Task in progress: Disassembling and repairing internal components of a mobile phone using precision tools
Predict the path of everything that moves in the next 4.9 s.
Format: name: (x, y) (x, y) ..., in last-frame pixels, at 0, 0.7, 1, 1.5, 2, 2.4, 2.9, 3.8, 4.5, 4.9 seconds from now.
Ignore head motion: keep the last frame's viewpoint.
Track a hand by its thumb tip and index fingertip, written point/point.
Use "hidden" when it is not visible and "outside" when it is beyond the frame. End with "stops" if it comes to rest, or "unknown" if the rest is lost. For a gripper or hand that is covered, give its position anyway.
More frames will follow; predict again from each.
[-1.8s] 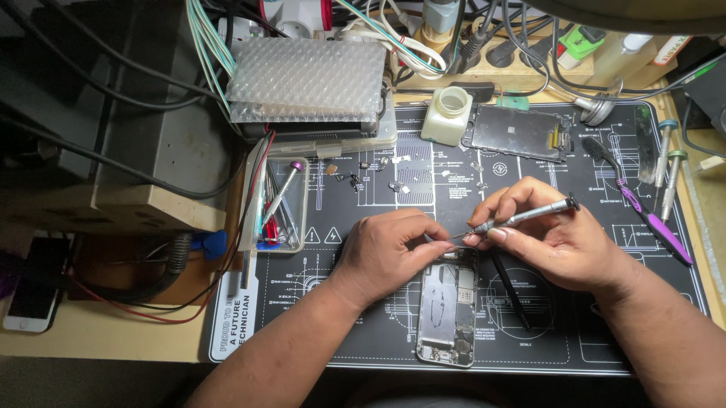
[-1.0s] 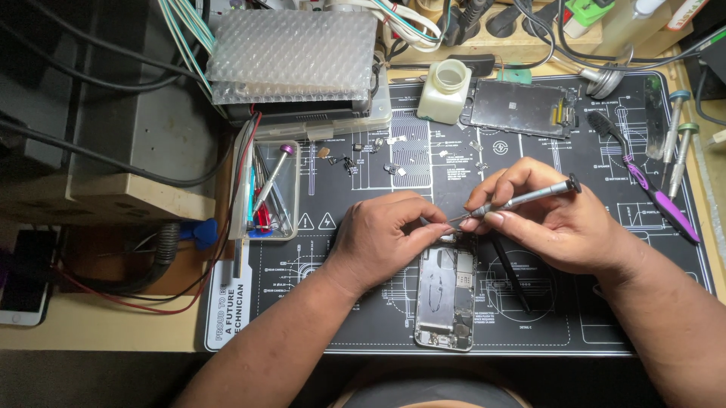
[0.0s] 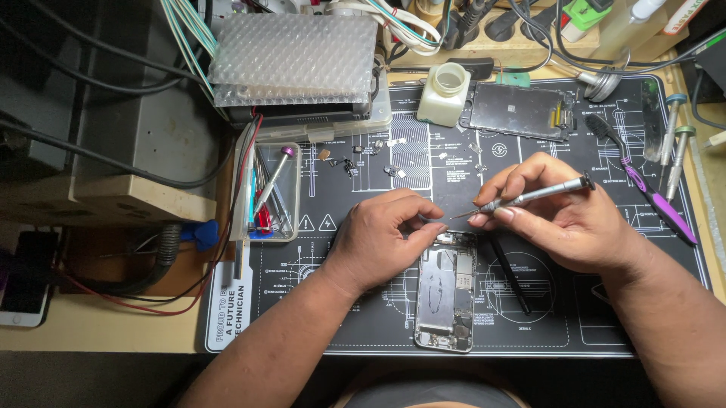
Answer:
silver precision screwdriver: (529, 196) (623, 235) (568, 322) (538, 362) (533, 361) (528, 358) (484, 335) hidden hidden hidden
left hand: (438, 226)/(438, 220) (427, 226)/(427, 223) (430, 243)/(418, 242) (429, 341)/(419, 343) (432, 340)/(445, 339) (430, 337)/(439, 339) (431, 336)/(427, 342) (431, 344)/(442, 338) (427, 343)/(443, 336) (429, 343)/(426, 342)
right hand: (510, 214)/(513, 200) (580, 249)/(580, 231) (532, 329)/(523, 306) (511, 364)/(505, 347) (505, 364)/(494, 349) (500, 354)/(485, 335) (470, 345)/(455, 326) (488, 367)/(511, 365) (499, 351)/(503, 348) (492, 369)/(481, 364)

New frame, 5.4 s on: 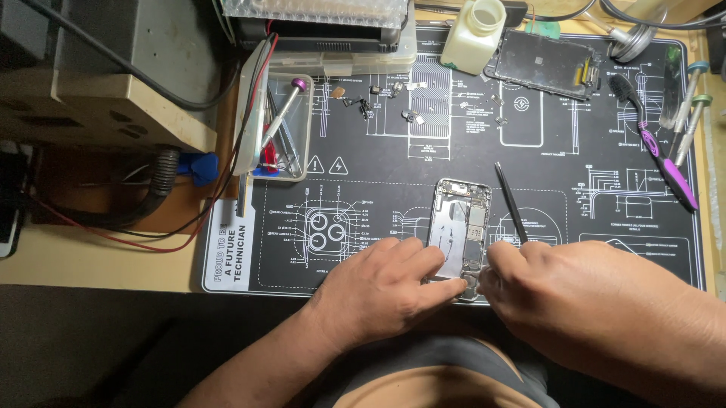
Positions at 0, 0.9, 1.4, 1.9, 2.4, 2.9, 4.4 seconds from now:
left hand: (443, 291)/(455, 284) (441, 290)/(459, 280) (440, 294)/(461, 282) (441, 287)/(453, 280) (436, 292)/(425, 286) (435, 295)/(431, 288) (436, 297)/(432, 286)
right hand: (515, 297)/(514, 297) (505, 300)/(497, 298) (512, 289)/(505, 293) (497, 294)/(496, 289) (473, 293)/(470, 299) (480, 289)/(486, 306) (481, 282)/(484, 307)

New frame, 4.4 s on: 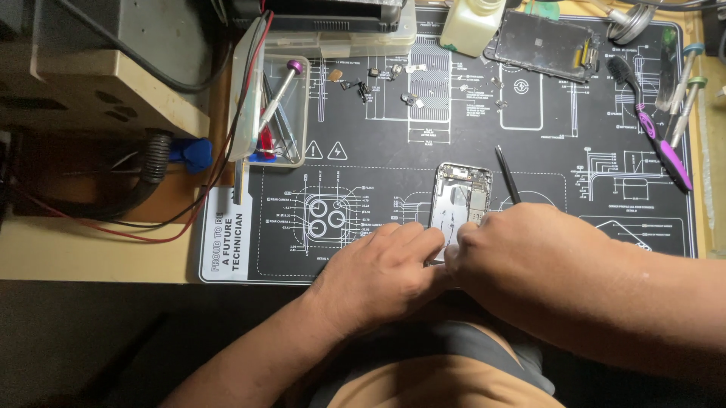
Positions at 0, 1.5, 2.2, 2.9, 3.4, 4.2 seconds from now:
left hand: (439, 282)/(435, 271) (452, 275)/(471, 259) (453, 276)/(470, 258) (480, 276)/(461, 267) (478, 268)/(461, 267) (478, 267)/(462, 266)
right hand: (483, 266)/(486, 291) (531, 283)/(534, 279) (527, 284)/(529, 278) (527, 282)/(536, 277) (523, 284)/(537, 282) (523, 289)/(537, 285)

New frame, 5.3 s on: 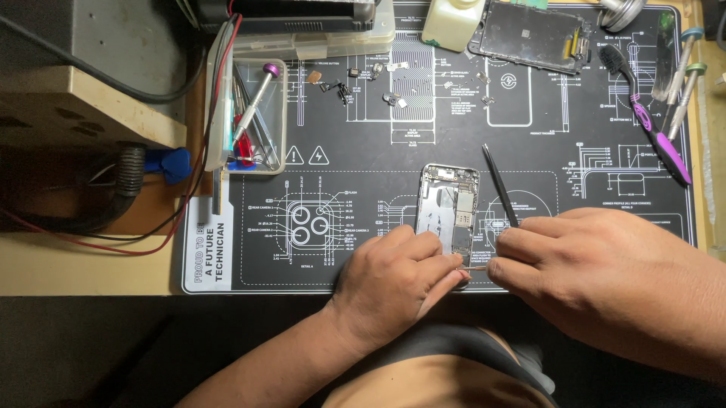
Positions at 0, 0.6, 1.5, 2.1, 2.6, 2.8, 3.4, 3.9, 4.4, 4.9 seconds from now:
opened phone chassis: (446, 223) (446, 223) (447, 223) (447, 219) (445, 218) (446, 217) (447, 220) (449, 217) (445, 179) (444, 171)
left hand: (465, 272)/(453, 268) (466, 271)/(449, 268) (464, 272)/(445, 272) (459, 274)/(432, 279) (465, 271)/(438, 275) (446, 268)/(431, 274) (467, 290)/(435, 273) (478, 285)/(458, 258) (473, 244)/(464, 218) (479, 239)/(456, 210)
right hand: (511, 293)/(526, 289) (522, 286)/(535, 284) (517, 291)/(523, 280) (488, 285)/(483, 288) (490, 281)/(506, 302) (474, 272)/(466, 273) (481, 263)/(502, 282) (489, 267)/(510, 278) (490, 214)/(507, 228) (476, 214)/(485, 215)

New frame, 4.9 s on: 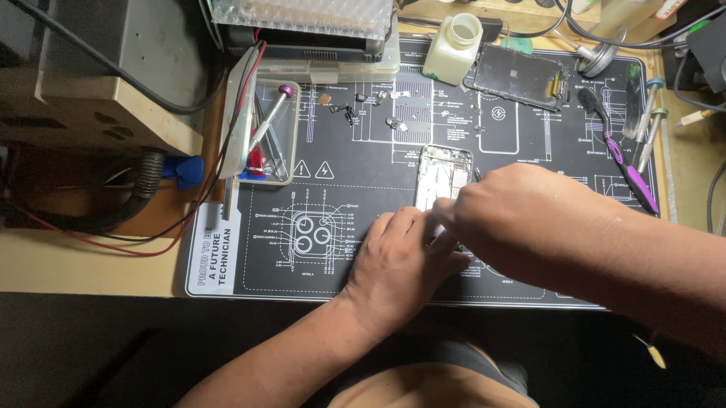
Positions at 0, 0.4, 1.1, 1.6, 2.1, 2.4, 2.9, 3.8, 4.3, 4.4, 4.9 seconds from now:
silver precision screwdriver: hidden hidden hidden hidden hidden (555, 175) (530, 152) (522, 147) (558, 194) (569, 187) (483, 173)
opened phone chassis: (440, 190) (440, 192) (438, 190) (438, 194) (443, 198) (443, 202) (447, 212) (437, 223) (457, 180) (454, 178) (430, 176)
left hand: (470, 254)/(450, 226) (473, 250)/(454, 222) (465, 246)/(457, 233) (464, 252)/(447, 246) (465, 258)/(449, 234) (465, 260)/(451, 236) (438, 186)/(480, 180) (403, 238)/(440, 160) (445, 224)/(434, 125) (431, 231)/(423, 121) (395, 220)/(391, 167)
right hand: (468, 231)/(475, 232) (461, 237)/(471, 233) (472, 231)/(489, 240) (478, 232)/(498, 254) (511, 225)/(514, 233) (538, 192)/(520, 169) (541, 164)/(519, 147) (533, 161)/(512, 155) (539, 183)/(534, 162) (532, 176)/(533, 154) (441, 191)/(433, 175)

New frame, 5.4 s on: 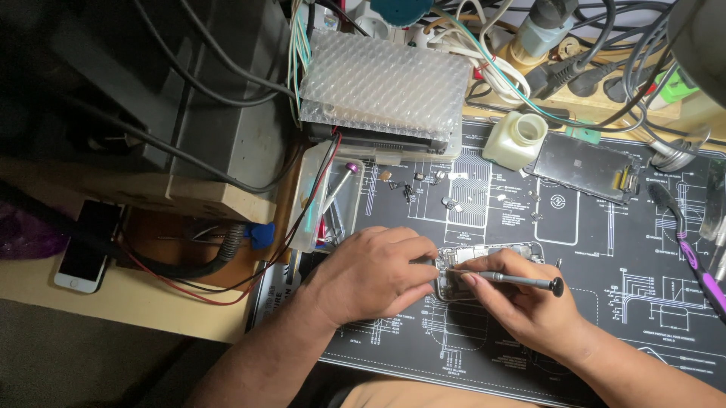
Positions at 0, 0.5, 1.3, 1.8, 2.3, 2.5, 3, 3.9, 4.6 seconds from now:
silver precision screwdriver: (509, 279) (506, 295) (503, 299) (504, 300) (504, 300) (506, 301) (484, 287) hidden hidden
opened phone chassis: (485, 262) (488, 260) (489, 260) (489, 260) (489, 259) (492, 259) (491, 255) (455, 293) hidden
left hand: (431, 285)/(415, 279) (430, 278)/(416, 278) (429, 279)/(419, 278) (432, 280)/(417, 279) (432, 285)/(415, 288) (426, 280)/(416, 292) (412, 284)/(417, 289) (422, 281)/(435, 282) (413, 284)/(399, 289)
right hand: (470, 282)/(466, 272) (471, 291)/(464, 278) (471, 293)/(459, 281) (470, 294)/(458, 280) (473, 295)/(460, 280) (471, 294)/(460, 283) (464, 288)/(461, 282) (473, 281)/(450, 268) (462, 269)/(476, 281)

